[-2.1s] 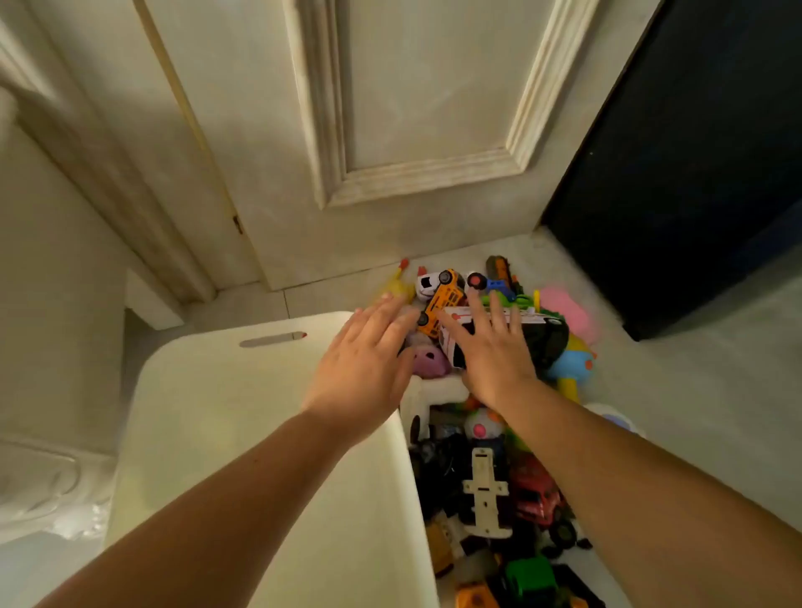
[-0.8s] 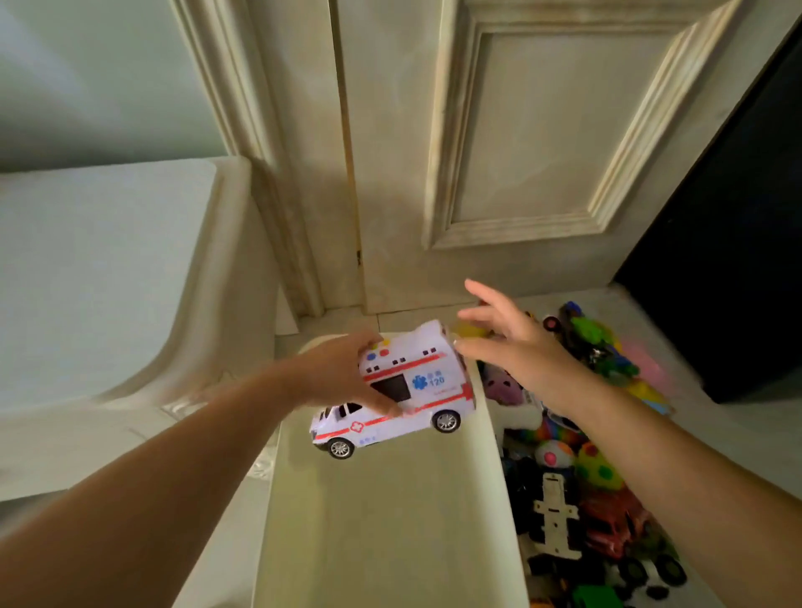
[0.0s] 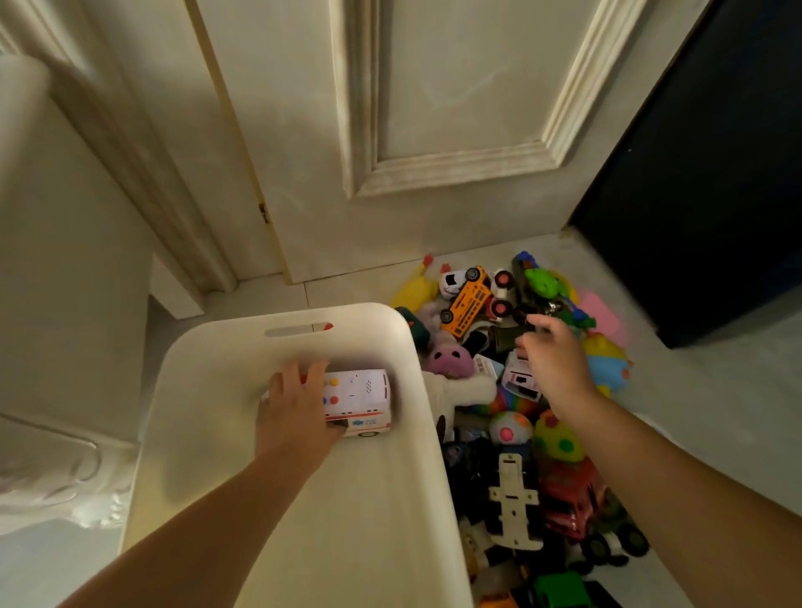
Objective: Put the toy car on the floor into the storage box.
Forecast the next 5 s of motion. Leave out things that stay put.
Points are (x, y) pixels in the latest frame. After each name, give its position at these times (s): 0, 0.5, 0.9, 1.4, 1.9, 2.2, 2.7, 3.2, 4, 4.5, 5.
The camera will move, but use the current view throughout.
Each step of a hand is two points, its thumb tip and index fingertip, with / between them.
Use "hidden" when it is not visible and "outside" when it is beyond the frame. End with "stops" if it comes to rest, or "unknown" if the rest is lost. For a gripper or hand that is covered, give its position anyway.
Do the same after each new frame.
small white toy ambulance: (521, 376) (532, 362) (539, 354) (564, 354) (564, 367) (541, 381) (257, 478) (342, 482) (352, 495) stops
red toy bus: (570, 498) (570, 498) (570, 498) (570, 498) (582, 516) (682, 511) (356, 476) (370, 454) (392, 487) stops
blue toy monster truck with white chassis: (513, 501) (513, 501) (513, 501) (513, 501) (513, 501) (513, 501) (513, 501) (513, 501) (513, 501) (513, 501) (532, 496)
left hand: (343, 425)/(328, 365) (434, 328)/(454, 296) (518, 388)/(517, 310) (579, 368)/(539, 330) (584, 382)/(539, 338) (564, 398)/(532, 382) (289, 477)/(284, 482) (364, 513)/(337, 473) (334, 435)/(344, 406) (474, 388)/(507, 384) (527, 422)/(525, 388)
right hand: (536, 334)/(532, 314) (505, 384)/(494, 356) (532, 339)/(537, 321) (599, 348)/(596, 364) (543, 481)/(582, 459) (642, 476)/(613, 484) (317, 451)/(349, 382) (361, 497)/(378, 426) (361, 440)/(352, 406) (504, 483)/(519, 459) (537, 495)/(526, 439)

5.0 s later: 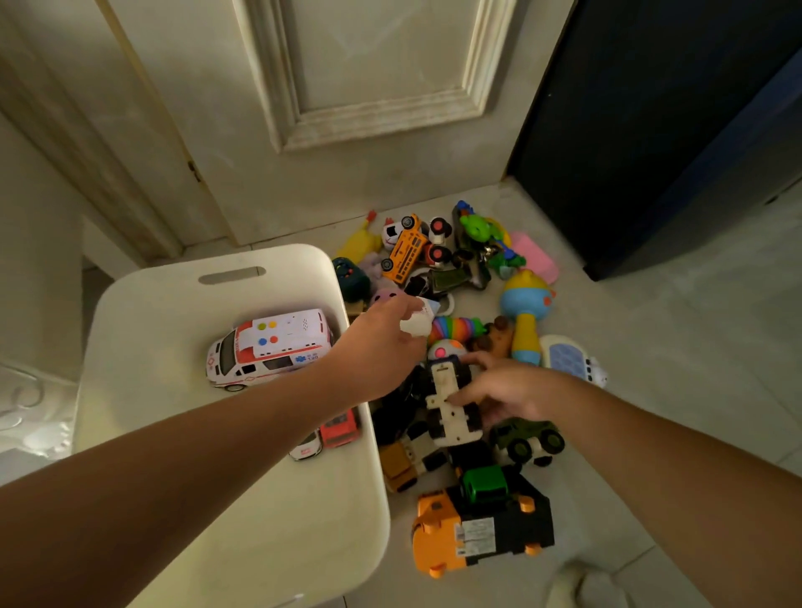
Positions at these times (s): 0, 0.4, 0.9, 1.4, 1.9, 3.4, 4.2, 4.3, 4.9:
blue toy monster truck with white chassis: (450, 401) (421, 321) (409, 312) (349, 308) (206, 372) (245, 426) stops
green and black toy truck: (480, 474) (480, 474) (479, 475) (456, 399) (291, 353) (174, 432) (206, 455) stops
left hand: (428, 330)/(430, 304) (437, 293)/(442, 311) (427, 284)/(434, 304) (363, 278)/(375, 300) (226, 344)/(220, 342) (167, 311)/(181, 327) (325, 296)/(347, 296) (384, 318)/(405, 312) (418, 338)/(435, 321)
right hand: (452, 399)/(450, 359) (440, 322)/(413, 299) (447, 457)/(478, 450) (455, 374)/(458, 388) (288, 316)/(292, 346) (186, 427)/(199, 402) (407, 299)/(387, 312) (436, 359)/(424, 371) (420, 477)/(413, 428)

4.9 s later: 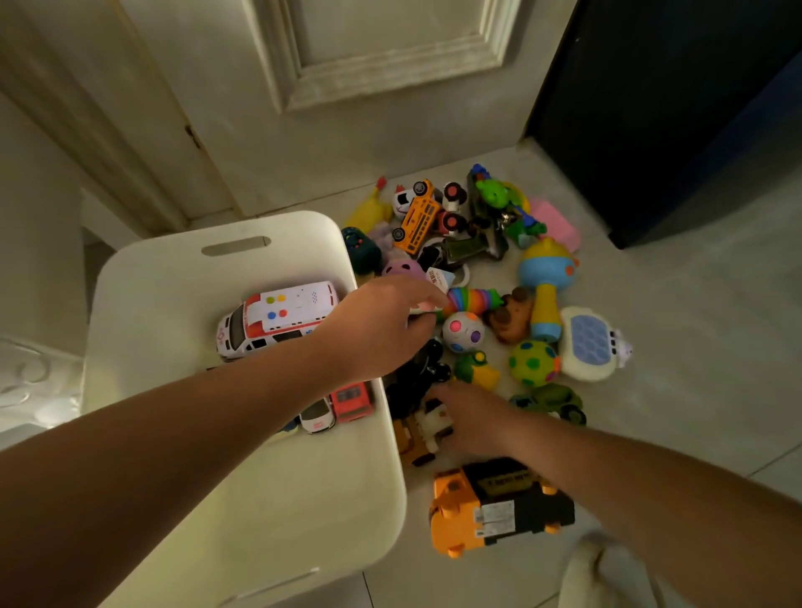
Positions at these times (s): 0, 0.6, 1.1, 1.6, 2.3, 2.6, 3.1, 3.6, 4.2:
yellow and white toy construction vehicle: (422, 432) (448, 474) (459, 348) (389, 338) (331, 367) (261, 355) (140, 420) (173, 481) (286, 450)
orange and black toy truck: (501, 505) (501, 505) (501, 505) (501, 505) (511, 534) (497, 395) (253, 363) (288, 505) (298, 517)
left hand: (432, 311)/(450, 292) (451, 338)/(462, 297) (469, 321)/(446, 266) (416, 301)/(417, 301) (367, 325)/(373, 324) (312, 316)/(318, 314) (214, 373)/(201, 373) (238, 449)/(217, 439) (309, 473)/(311, 406)
right hand: (434, 453)/(427, 403) (424, 474)/(442, 403) (445, 344)/(446, 298) (464, 343)/(454, 355) (526, 485)/(511, 460) (506, 358)/(472, 318) (282, 343)/(296, 300) (321, 504)/(282, 464) (323, 533)/(323, 505)

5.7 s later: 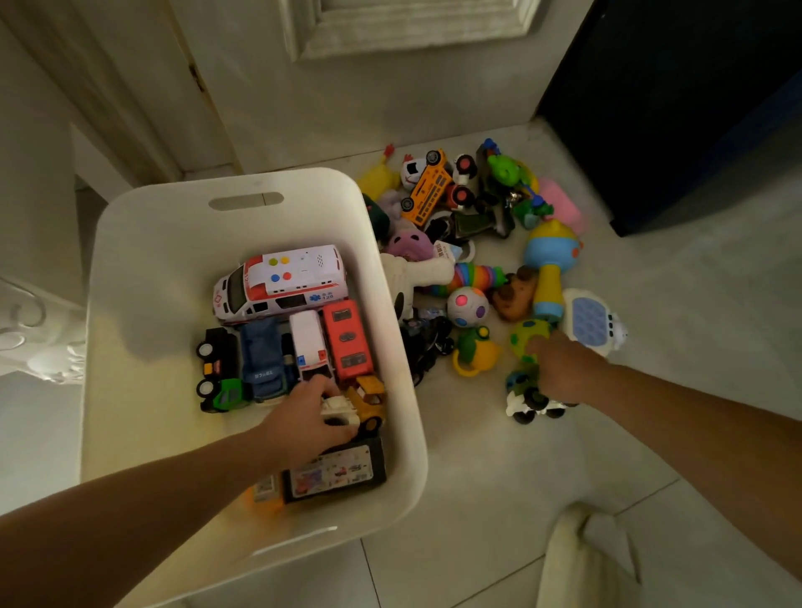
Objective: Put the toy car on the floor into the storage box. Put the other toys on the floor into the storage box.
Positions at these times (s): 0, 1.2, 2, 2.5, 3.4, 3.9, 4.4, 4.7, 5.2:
olive green toy military truck: (536, 391) (247, 334) (263, 424) (277, 424) stops
white and blue pop-it game toy: (590, 322) (590, 322) (590, 322) (593, 321) (599, 320) (583, 312) (320, 315) (205, 423) (194, 482)
left hand: (356, 426)/(342, 391) (238, 340)/(270, 327) (204, 374)/(214, 354) (272, 250)/(298, 244) (530, 262)/(529, 272) (528, 273)/(532, 252) (306, 381)/(324, 296) (169, 335)/(241, 315) (206, 320)/(255, 298)
right hand: (540, 379)/(529, 350) (203, 379)/(234, 288) (289, 426)/(258, 388) (348, 237)/(313, 245) (560, 346)/(592, 301) (594, 296)/(582, 296) (320, 301)/(321, 290) (216, 441)/(180, 403) (209, 495)/(184, 426)

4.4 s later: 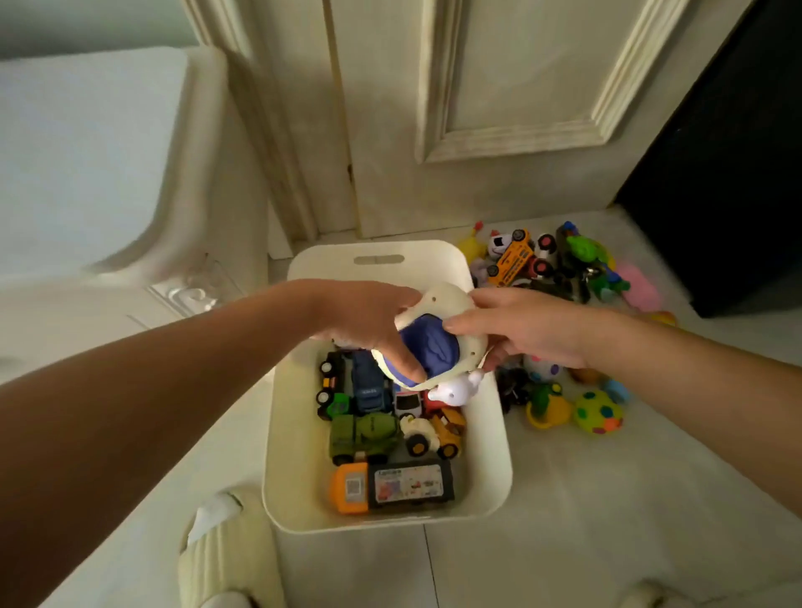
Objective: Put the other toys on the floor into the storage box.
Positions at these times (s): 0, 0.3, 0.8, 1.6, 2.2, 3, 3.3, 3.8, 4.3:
white and blue pop-it game toy: (432, 343) (336, 414) (310, 466) (317, 477) stops
white puzzle ball with colored dots: (543, 367) (543, 367) (543, 367) (543, 367) (543, 367) (534, 352) (537, 304) (467, 281) (381, 339)
black toy motorcycle: (513, 387) (513, 387) (513, 387) (513, 387) (513, 387) (513, 387) (513, 387) (489, 392) (526, 308)
left hand: (420, 387)/(432, 332) (321, 349)/(363, 342) (341, 343)/(371, 332) (378, 335)/(401, 327) (475, 279)/(502, 271) (523, 317)/(528, 284) (560, 323)/(555, 279) (488, 298)/(482, 265) (403, 338)/(396, 315)
right hand: (434, 334)/(430, 328) (343, 428)/(321, 397) (320, 477)/(307, 422) (350, 483)/(350, 413) (528, 287)/(508, 290) (531, 350)/(529, 332) (545, 291)/(534, 295) (494, 400)/(472, 359) (527, 315)/(544, 288)

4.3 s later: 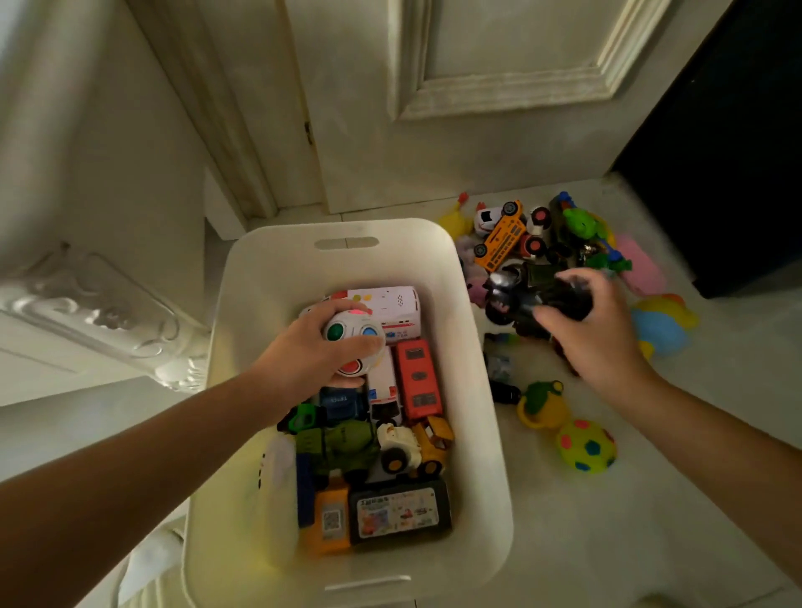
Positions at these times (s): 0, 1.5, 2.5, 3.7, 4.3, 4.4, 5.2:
white puzzle ball with colored dots: (353, 341) (344, 463) (340, 472) stops
black toy motorcycle: (536, 298) (400, 508) (407, 494) stops
yellow toy soccer ball: (585, 446) (585, 446) (582, 445) (546, 253) (350, 295) (323, 317) (283, 393)
brown toy animal: (587, 349) (587, 349) (587, 349) (580, 347) (571, 273) (485, 267) (284, 322)
left hand: (381, 341)/(372, 310) (347, 500)/(368, 431) (584, 358)/(609, 322) (555, 288)/(527, 218) (378, 310)/(347, 264) (351, 343)/(331, 283) (281, 387)/(279, 360)
right hand: (535, 306)/(556, 271) (400, 492)/(411, 462) (556, 462)/(584, 429) (566, 344)/(595, 313) (575, 280)/(571, 247) (495, 293)/(489, 251) (320, 317)/(299, 306)

